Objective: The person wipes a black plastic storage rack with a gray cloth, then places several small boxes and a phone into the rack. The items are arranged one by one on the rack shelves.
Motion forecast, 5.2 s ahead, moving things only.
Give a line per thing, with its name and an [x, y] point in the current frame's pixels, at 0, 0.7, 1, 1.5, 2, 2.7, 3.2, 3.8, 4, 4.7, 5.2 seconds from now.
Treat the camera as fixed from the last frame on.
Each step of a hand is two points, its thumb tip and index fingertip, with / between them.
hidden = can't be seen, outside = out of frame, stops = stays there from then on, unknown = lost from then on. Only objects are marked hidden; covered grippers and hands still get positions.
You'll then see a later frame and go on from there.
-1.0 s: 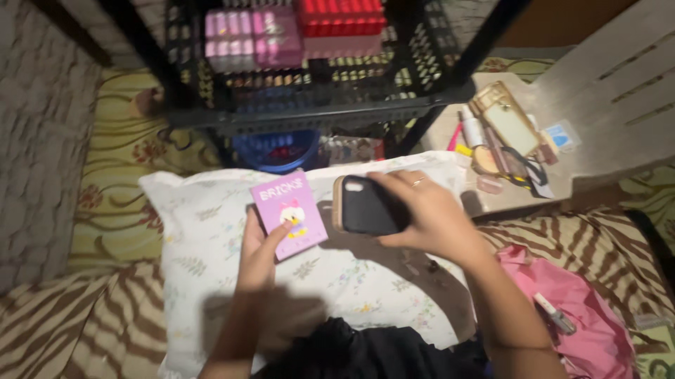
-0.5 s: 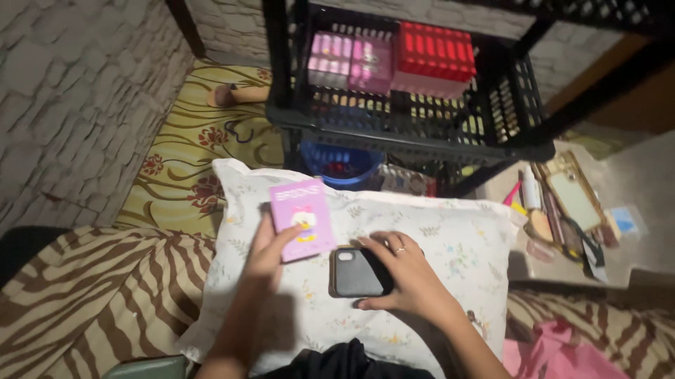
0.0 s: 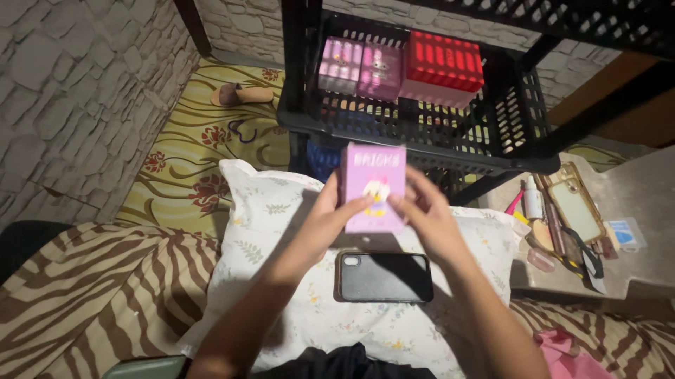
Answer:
purple Bricks box: [374, 188] [378, 67] [384, 67] [386, 65] [391, 57] [393, 51] [391, 49] [403, 60] stops
black phone case: [386, 278] [386, 278] [386, 278] [386, 278] [386, 278] [386, 278] [386, 278] [386, 278] [386, 278] [396, 287] [404, 270]
left hand: [368, 197]/[362, 165] [367, 151]/[360, 119] [384, 116]/[374, 62] [372, 87]/[376, 56] [378, 80]/[373, 61] [361, 83]/[360, 69] [370, 84]/[366, 38] [401, 204]/[395, 152] [398, 262]/[391, 209] [386, 324]/[388, 255] [387, 303]/[391, 243]
right hand: [395, 197]/[395, 168] [390, 71]/[390, 74] [386, 112]/[401, 72] [435, 90]/[427, 85] [469, 135]/[469, 116] [426, 125]/[458, 88] [450, 94]/[471, 69] [453, 176]/[495, 137] [416, 245]/[446, 195] [407, 323]/[410, 260] [416, 309]/[430, 245]

